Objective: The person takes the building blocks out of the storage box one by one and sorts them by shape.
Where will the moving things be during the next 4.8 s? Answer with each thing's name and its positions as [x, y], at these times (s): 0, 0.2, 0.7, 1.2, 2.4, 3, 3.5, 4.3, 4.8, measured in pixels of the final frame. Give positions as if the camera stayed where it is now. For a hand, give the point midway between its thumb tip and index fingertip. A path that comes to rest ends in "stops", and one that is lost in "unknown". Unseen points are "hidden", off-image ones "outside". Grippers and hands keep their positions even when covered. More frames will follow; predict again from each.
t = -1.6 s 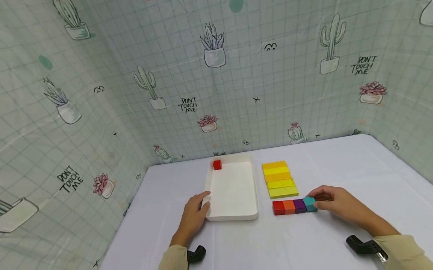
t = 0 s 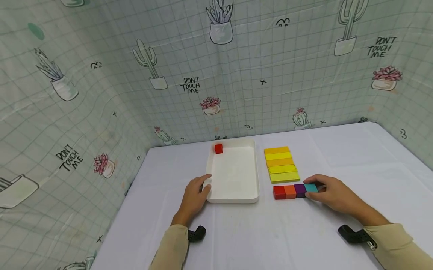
right hand: [303, 188] [303, 188] [292, 163] [263, 146] [224, 149] [222, 147] [220, 150] [220, 151] [223, 147]

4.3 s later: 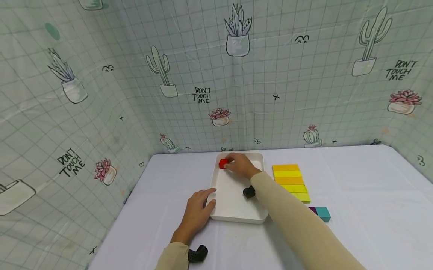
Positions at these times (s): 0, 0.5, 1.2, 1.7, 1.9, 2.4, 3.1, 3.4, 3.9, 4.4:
red cube block: [223, 164] [227, 163] [264, 167] [285, 174] [294, 180] [318, 186] [339, 193] [344, 201] [341, 210] [337, 212]
right hand: [226, 162] [230, 159] [268, 160] [287, 168] [297, 172] [322, 178] [344, 184] [348, 195] [341, 203] [337, 206]

